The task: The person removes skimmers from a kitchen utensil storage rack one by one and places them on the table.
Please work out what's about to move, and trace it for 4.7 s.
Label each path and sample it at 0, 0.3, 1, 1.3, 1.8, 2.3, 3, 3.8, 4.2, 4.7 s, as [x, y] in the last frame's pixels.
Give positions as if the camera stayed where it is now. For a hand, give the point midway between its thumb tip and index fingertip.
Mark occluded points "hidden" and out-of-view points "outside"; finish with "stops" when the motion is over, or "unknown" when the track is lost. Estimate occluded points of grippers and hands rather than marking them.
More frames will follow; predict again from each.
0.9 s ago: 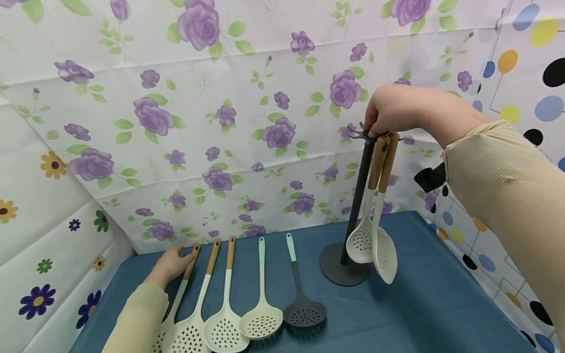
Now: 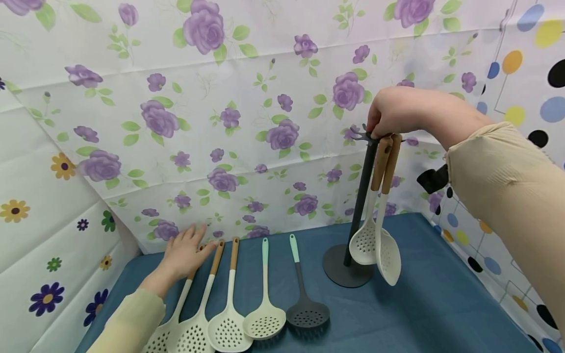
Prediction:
left hand: [210, 232] [223, 233] [269, 251] [282, 258] unknown
right hand: [366, 137] [366, 136] [366, 136] [366, 136] [365, 136] [354, 131] [346, 141] [347, 149] [345, 143] [362, 138]

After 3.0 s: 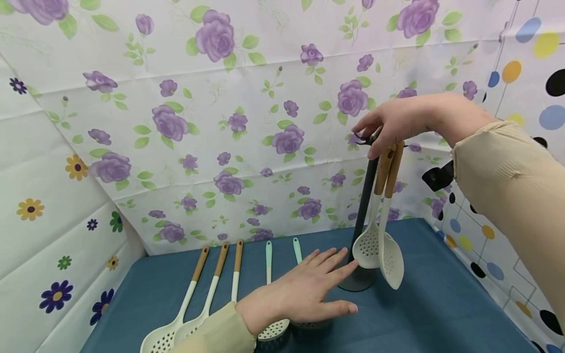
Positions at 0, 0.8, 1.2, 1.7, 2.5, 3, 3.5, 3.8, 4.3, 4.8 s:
white skimmer with wooden handle: [375, 206] [375, 206] [375, 206] [375, 206] [370, 209] [372, 208] [371, 206] [370, 207] [368, 212] [363, 218]
right hand: [351, 145] [352, 153] [349, 147] [366, 143] stops

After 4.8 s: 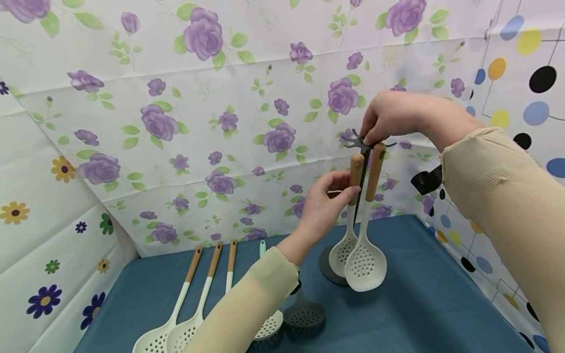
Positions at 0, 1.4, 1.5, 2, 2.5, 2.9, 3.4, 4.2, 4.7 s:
white skimmer with wooden handle: [350, 216] [321, 227] [319, 227] [311, 228] [298, 230] [285, 231] [267, 234] [230, 234] [209, 236]
left hand: [352, 182] [319, 186] [316, 186] [306, 183] [291, 185] [277, 187] [259, 190] [218, 188] [195, 189]

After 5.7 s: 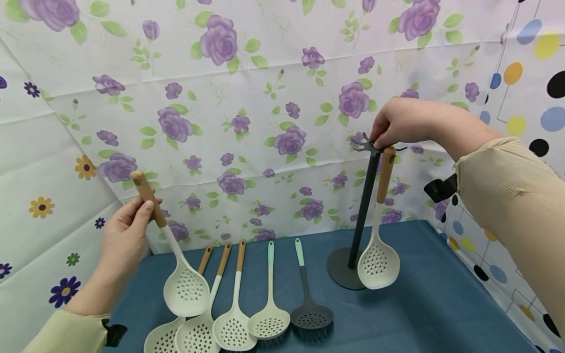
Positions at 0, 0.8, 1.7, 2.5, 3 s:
white skimmer with wooden handle: [174, 245] [130, 253] [111, 269] [129, 293] [138, 299]
left hand: [155, 196] [107, 205] [105, 218] [138, 239] [155, 247]

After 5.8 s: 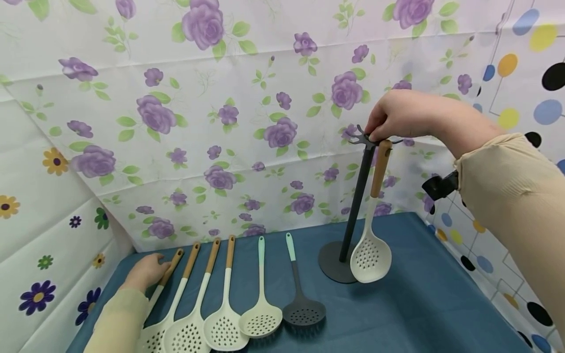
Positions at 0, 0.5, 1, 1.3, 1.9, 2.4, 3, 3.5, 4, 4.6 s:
white skimmer with wooden handle: [153, 301] [151, 316] stops
left hand: [166, 259] [166, 244] [177, 236] [188, 233] [219, 233] [253, 241] [284, 251] [318, 253] [337, 252] [340, 246]
right hand: [363, 139] [363, 139] [361, 139] [362, 139] [362, 139] [362, 139] [362, 139] [360, 140] [347, 143] [348, 146]

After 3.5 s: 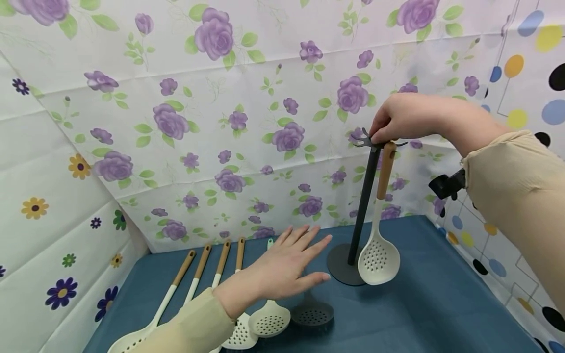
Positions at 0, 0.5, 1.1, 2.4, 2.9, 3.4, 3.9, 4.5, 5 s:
left hand: [325, 254] [343, 252] [346, 246] [348, 188] [364, 173] [369, 171] stops
right hand: [364, 143] [352, 146] [353, 149] [366, 144] stops

